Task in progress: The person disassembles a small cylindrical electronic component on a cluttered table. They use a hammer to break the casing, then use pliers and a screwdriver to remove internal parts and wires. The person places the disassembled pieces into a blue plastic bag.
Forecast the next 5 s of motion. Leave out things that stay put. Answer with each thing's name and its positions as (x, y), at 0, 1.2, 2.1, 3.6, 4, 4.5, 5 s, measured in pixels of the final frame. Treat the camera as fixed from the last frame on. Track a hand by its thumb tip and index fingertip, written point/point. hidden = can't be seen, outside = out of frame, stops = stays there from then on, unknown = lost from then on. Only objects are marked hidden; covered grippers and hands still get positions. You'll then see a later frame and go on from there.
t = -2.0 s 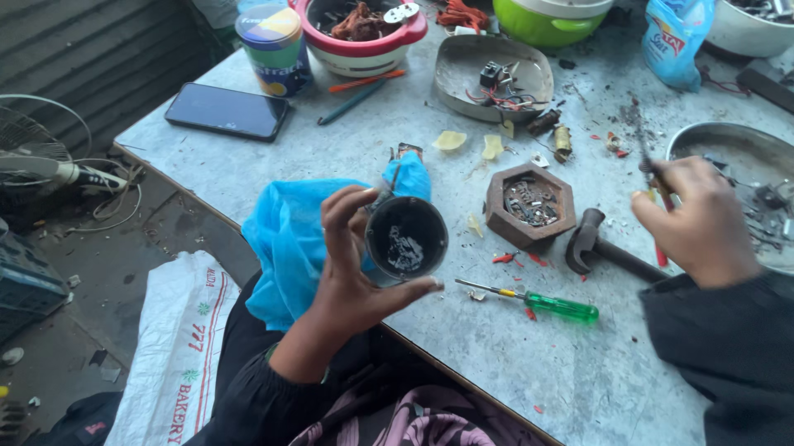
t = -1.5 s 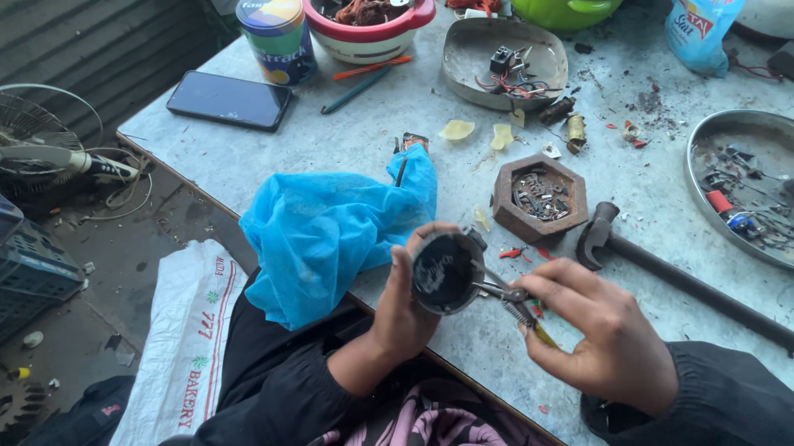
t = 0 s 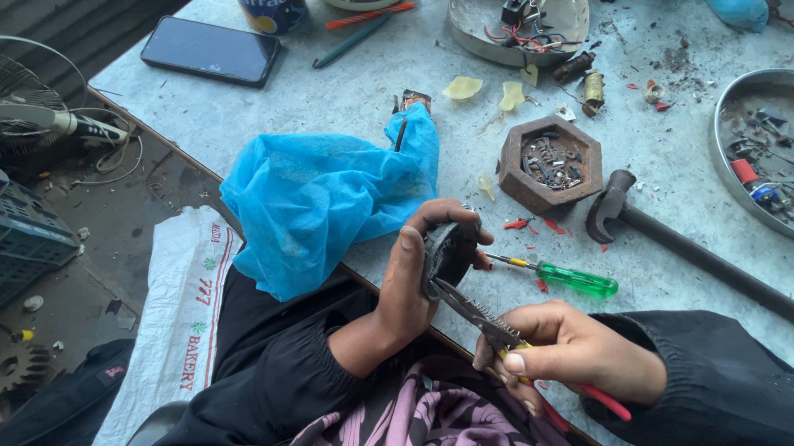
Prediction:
round metal casing with black interior: (449, 258) (464, 261) (466, 249) (428, 233) (414, 228) (397, 246) (393, 249)
pliers with yellow and red handles: (506, 339) (520, 331) (611, 190) (623, 183) (486, 276) (477, 290) (479, 292)
left hand: (405, 233)/(470, 217) (447, 251)/(486, 241) (436, 236)/(471, 199) (362, 197)/(447, 189) (348, 210)/(416, 188) (353, 272)/(384, 201) (379, 292)/(373, 197)
right hand: (509, 365)/(483, 371) (532, 360)/(525, 311) (583, 216)/(604, 156) (621, 219)/(620, 143) (516, 307)/(505, 247) (504, 329)/(496, 262) (499, 323)/(498, 266)

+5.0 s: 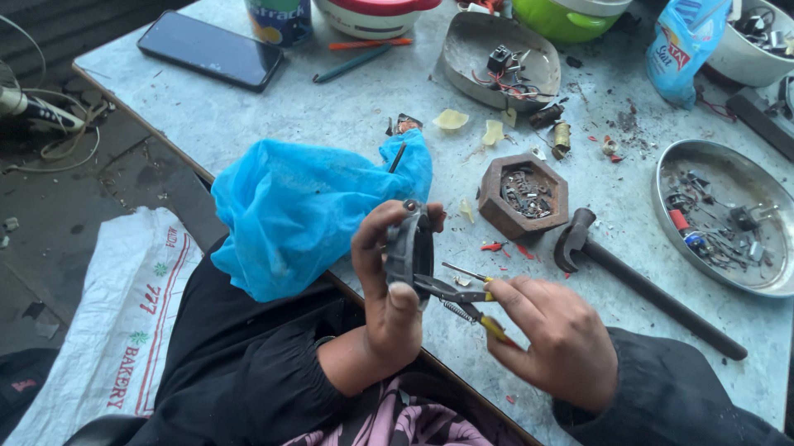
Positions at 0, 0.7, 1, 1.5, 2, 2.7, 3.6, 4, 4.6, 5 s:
round metal casing with black interior: (412, 253) (465, 268) (494, 293) (438, 248) (448, 262) (472, 304) (486, 297) (486, 280) (462, 270) (459, 270)
pliers with yellow and red handles: (471, 305) (513, 284) (512, 291) (523, 273) (510, 271) (496, 301) (506, 299) (514, 290) (516, 274) (508, 274)
left hand: (401, 289)/(393, 206) (454, 287)/(432, 209) (454, 269)/(440, 197) (384, 226)/(435, 201) (434, 296)/(418, 220) (516, 348)/(457, 297) (520, 344)/(477, 291) (526, 330)/(474, 217) (455, 257)/(487, 238) (459, 260)/(473, 251)
right hand: (488, 335)/(492, 281) (521, 351)/(482, 298) (516, 341)/(509, 272) (539, 314)/(550, 252) (519, 308)/(534, 260) (511, 351)/(513, 295) (520, 342)/(532, 293) (525, 331)/(542, 286) (526, 313)/(550, 267) (524, 310)/(535, 269)

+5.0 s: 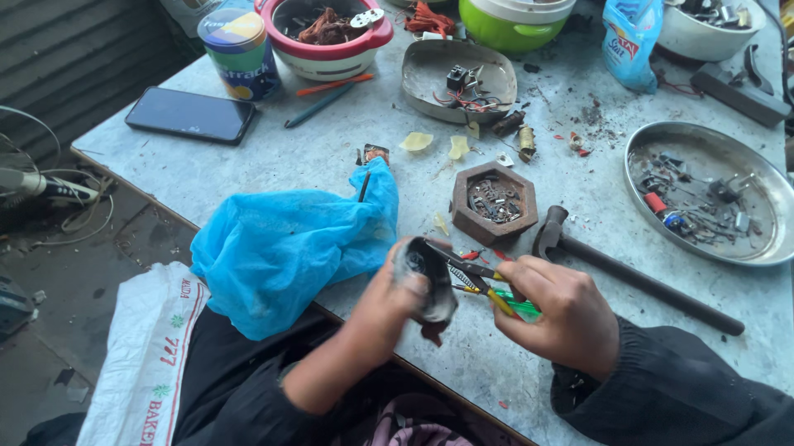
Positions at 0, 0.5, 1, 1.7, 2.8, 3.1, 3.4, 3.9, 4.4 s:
round metal casing with black interior: (426, 280) (437, 279) (434, 289) (416, 291) (397, 284) (389, 255) (391, 264) (388, 283) (401, 278)
pliers with yellow and red handles: (478, 276) (476, 295) (477, 293) (478, 281) (480, 276) (477, 300) (466, 310) (461, 330) (459, 332)
left hand: (419, 271)/(441, 260) (469, 320)/(423, 229) (463, 326)/(425, 239) (397, 274)/(436, 300) (375, 243)/(431, 288) (352, 231)/(418, 238) (363, 278)/(398, 220) (399, 338)/(387, 230) (370, 300)/(426, 235)
right hand: (498, 309)/(502, 268) (488, 334)/(483, 296) (494, 326)/(501, 279) (494, 310)/(505, 270) (507, 292)/(508, 258) (503, 321)/(500, 276) (491, 336)/(486, 288) (488, 361)/(476, 303) (486, 354)/(475, 306)

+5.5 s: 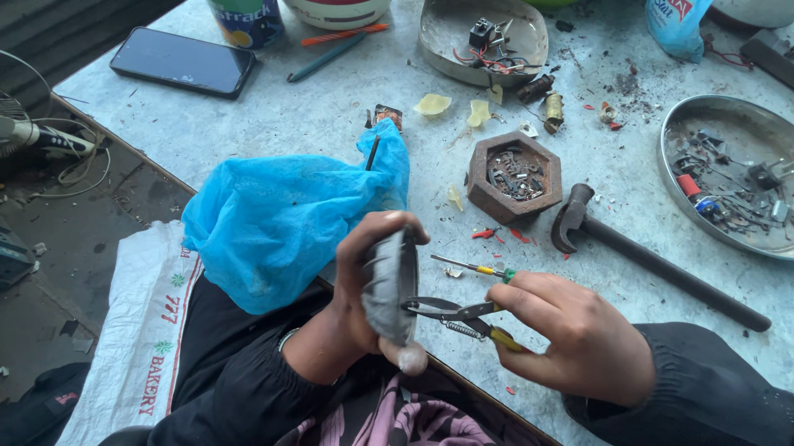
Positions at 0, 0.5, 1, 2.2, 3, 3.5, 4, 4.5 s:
round metal casing with black interior: (392, 285) (393, 272) (405, 244) (394, 252) (432, 249) (412, 251) (426, 262) (423, 259)
pliers with yellow and red handles: (469, 318) (467, 315) (472, 310) (465, 311) (477, 303) (489, 281) (478, 289) (484, 299)
left hand: (420, 381)/(386, 222) (437, 358)/(389, 213) (369, 263)/(415, 189) (387, 317)/(375, 196) (381, 205)/(464, 221) (363, 233)/(429, 207) (417, 284)/(431, 219) (389, 204)/(464, 247)
right hand: (502, 351)/(493, 297) (497, 350)/(490, 300) (496, 333)/(501, 288) (487, 342)/(485, 294) (501, 323)/(503, 282) (506, 311)/(514, 259) (492, 319)/(498, 275) (501, 325)/(506, 291)

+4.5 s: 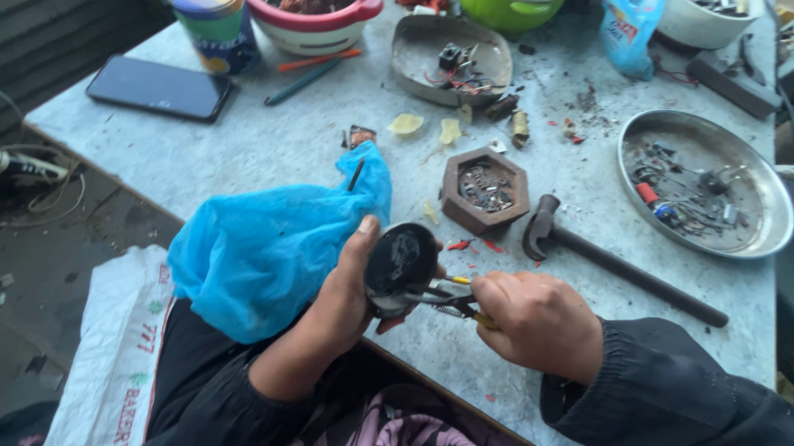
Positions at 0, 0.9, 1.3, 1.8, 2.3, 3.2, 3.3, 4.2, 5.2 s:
round metal casing with black interior: (401, 268) (390, 208) (383, 209) (373, 215) (373, 215) (373, 215) (373, 215) (393, 228) (443, 277)
pliers with yellow and red handles: (462, 304) (538, 198) (535, 205) stops
green-handled screwdriver: (464, 281) (464, 281) (490, 269) (521, 285) (465, 272) (462, 310) (460, 306) (465, 248) (464, 262)
blue plastic bag: (273, 250) (248, 250) (232, 258) (237, 256) (237, 256) (237, 256) (237, 256) (248, 239) (257, 265)
left hand: (366, 218)/(439, 254) (368, 204)/(373, 172) (387, 224)/(365, 171) (384, 230)/(405, 215) (437, 297)/(451, 265) (448, 320)/(447, 319) (451, 321)/(450, 311) (400, 274)/(382, 193) (438, 305)/(441, 220)
right hand: (479, 328)/(482, 295) (511, 255)/(520, 218) (494, 301)/(491, 271) (489, 302)/(481, 274) (516, 295)/(502, 255) (494, 322)/(480, 293) (492, 322)/(480, 293) (490, 269)/(489, 240) (475, 287)/(478, 256)

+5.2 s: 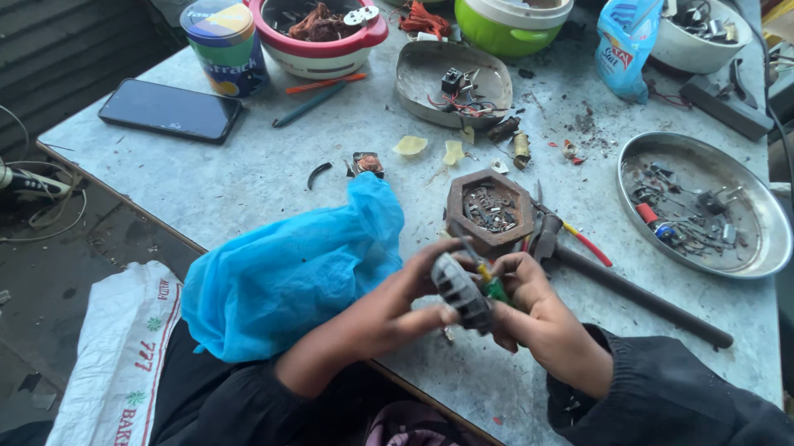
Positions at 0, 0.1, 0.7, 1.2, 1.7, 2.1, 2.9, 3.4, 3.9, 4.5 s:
round metal casing with black interior: (462, 294) (438, 275) (375, 252) (383, 259) (382, 276) (384, 272) (388, 264) (384, 260) (380, 249) (403, 270)
green-handled screwdriver: (491, 284) (491, 295) (453, 328) (448, 324) (455, 328) (446, 331) (440, 323) (451, 320) (478, 286) (476, 292)
left hand: (456, 323)/(458, 235) (419, 283)/(434, 218) (352, 222)/(389, 207) (367, 219)/(406, 220) (391, 240)/(411, 229) (397, 242)/(417, 235) (382, 235)/(405, 228) (368, 226)/(399, 218) (339, 213)/(389, 211) (366, 208)/(434, 248)
right hand: (491, 302)/(493, 271) (487, 315)/(489, 283) (462, 347)/(438, 312) (458, 343)/(431, 311) (470, 339)/(434, 314) (455, 354)/(427, 308) (447, 345)/(425, 300) (462, 336)/(442, 309) (482, 307)/(482, 277) (487, 307)/(480, 273)

